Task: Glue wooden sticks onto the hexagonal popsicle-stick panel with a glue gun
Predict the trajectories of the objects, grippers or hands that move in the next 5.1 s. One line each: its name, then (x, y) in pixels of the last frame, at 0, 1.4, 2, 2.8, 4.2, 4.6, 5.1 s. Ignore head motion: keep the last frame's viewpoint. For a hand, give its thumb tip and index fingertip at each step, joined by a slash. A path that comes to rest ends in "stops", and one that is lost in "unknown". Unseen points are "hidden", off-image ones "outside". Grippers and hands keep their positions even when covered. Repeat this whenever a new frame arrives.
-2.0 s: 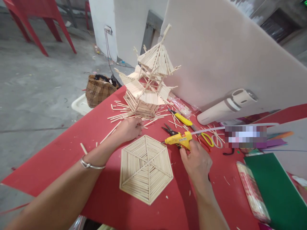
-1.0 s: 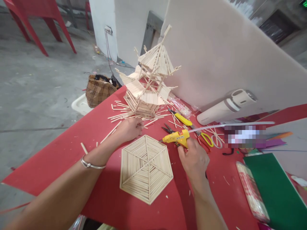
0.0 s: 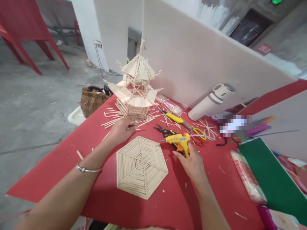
yellow hot glue gun: (180, 140) (193, 163) stops
short wooden stick: (137, 129) (153, 139) (149, 138) stops
left hand: (136, 127)/(137, 129) (147, 135)/(148, 139) (138, 138)/(146, 137) (146, 134)/(147, 138) (139, 134)/(144, 139) (137, 134)/(142, 139) (140, 133)/(141, 139)
right hand: (177, 150)/(183, 144) (159, 140)/(158, 140) (157, 142)/(156, 142) (157, 142)/(157, 140) (164, 144)/(162, 144) stops

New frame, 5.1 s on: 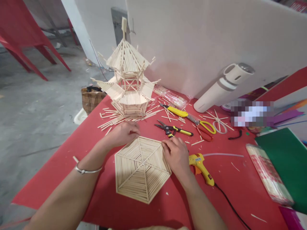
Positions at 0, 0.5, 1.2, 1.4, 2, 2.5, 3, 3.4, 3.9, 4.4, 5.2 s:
right hand: (164, 143)/(162, 144) (164, 143)/(162, 144) (164, 144)/(162, 143) (164, 144)/(162, 144) (164, 144)/(162, 144) (167, 144)/(162, 137) (169, 147)/(163, 136) (169, 149)/(162, 136) (162, 151)/(154, 141) (156, 152)/(149, 142) (155, 152)/(151, 142)

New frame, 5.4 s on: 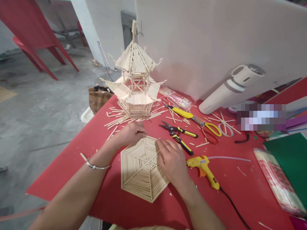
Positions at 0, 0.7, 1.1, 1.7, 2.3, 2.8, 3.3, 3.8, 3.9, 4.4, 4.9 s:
left hand: (145, 134)/(146, 138) (138, 132)/(138, 135) (137, 135)/(140, 137) (145, 135)/(147, 136) (145, 134)/(147, 136) (143, 132)/(144, 132) (122, 155)/(123, 160) (115, 176)/(115, 181) (122, 162)/(124, 163) (125, 132)/(127, 133) (142, 134)/(140, 140)
right hand: (161, 151)/(157, 140) (178, 144)/(174, 142) (169, 144)/(167, 142) (169, 143)/(166, 143) (169, 143)/(167, 146) (173, 145)/(171, 147) (175, 193)/(170, 182) (172, 158)/(165, 153) (172, 135)/(168, 133) (163, 116)/(164, 113) (181, 115)/(180, 116)

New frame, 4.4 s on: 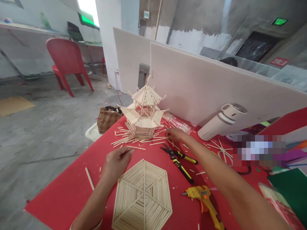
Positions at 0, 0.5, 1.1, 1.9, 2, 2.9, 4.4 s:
thin wooden stick: (136, 148) (136, 148) (147, 144) (152, 143) (151, 143) (158, 164) (157, 164)
left hand: (132, 151)/(133, 152) (148, 155)/(145, 160) (143, 160)/(145, 156) (160, 151)/(155, 148) (156, 149)/(154, 144) (147, 154)/(150, 156) (148, 158)/(149, 156)
right hand: (166, 138)/(167, 136) (182, 140)/(182, 140) (172, 208)/(165, 200) (160, 167)/(156, 158) (164, 164)/(161, 164) (174, 170)/(173, 173) (173, 171)/(173, 174)

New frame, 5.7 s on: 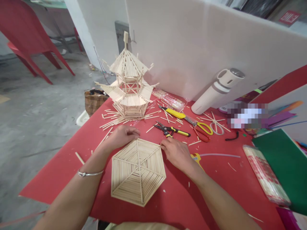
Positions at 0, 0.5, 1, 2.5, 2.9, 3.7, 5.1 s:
black and yellow snips: (169, 130) (169, 130) (169, 130) (169, 130) (170, 133) (166, 139) (168, 138)
thin wooden stick: (150, 142) (150, 142) (150, 141) (155, 120) (149, 115) (157, 114) (158, 122)
left hand: (138, 137)/(140, 136) (138, 137)/(140, 136) (138, 137)/(139, 136) (148, 125)/(146, 135) (145, 122)/(143, 132) (154, 120)/(152, 128) (158, 126)/(155, 137)
right hand: (163, 145)/(163, 148) (163, 145)/(163, 148) (163, 145)/(163, 148) (170, 136)/(175, 125) (171, 139)/(175, 136) (169, 154)/(160, 136) (171, 152)/(166, 139)

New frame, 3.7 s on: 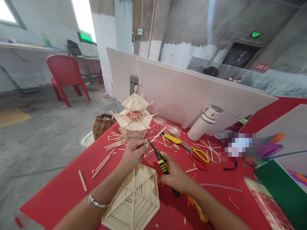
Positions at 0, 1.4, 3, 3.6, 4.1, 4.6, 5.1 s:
yellow hot glue gun: (197, 206) (197, 206) hidden (193, 175) (159, 155) (155, 156) (155, 156)
black and yellow snips: (161, 161) (164, 160) (177, 155) stops
thin wooden stick: (154, 139) (155, 146) (151, 150) (134, 141) (134, 148) stops
left hand: (151, 143)/(149, 150) (154, 149)/(151, 158) (149, 152)/(150, 155) (133, 146)/(131, 145) (129, 151)/(130, 153) stops

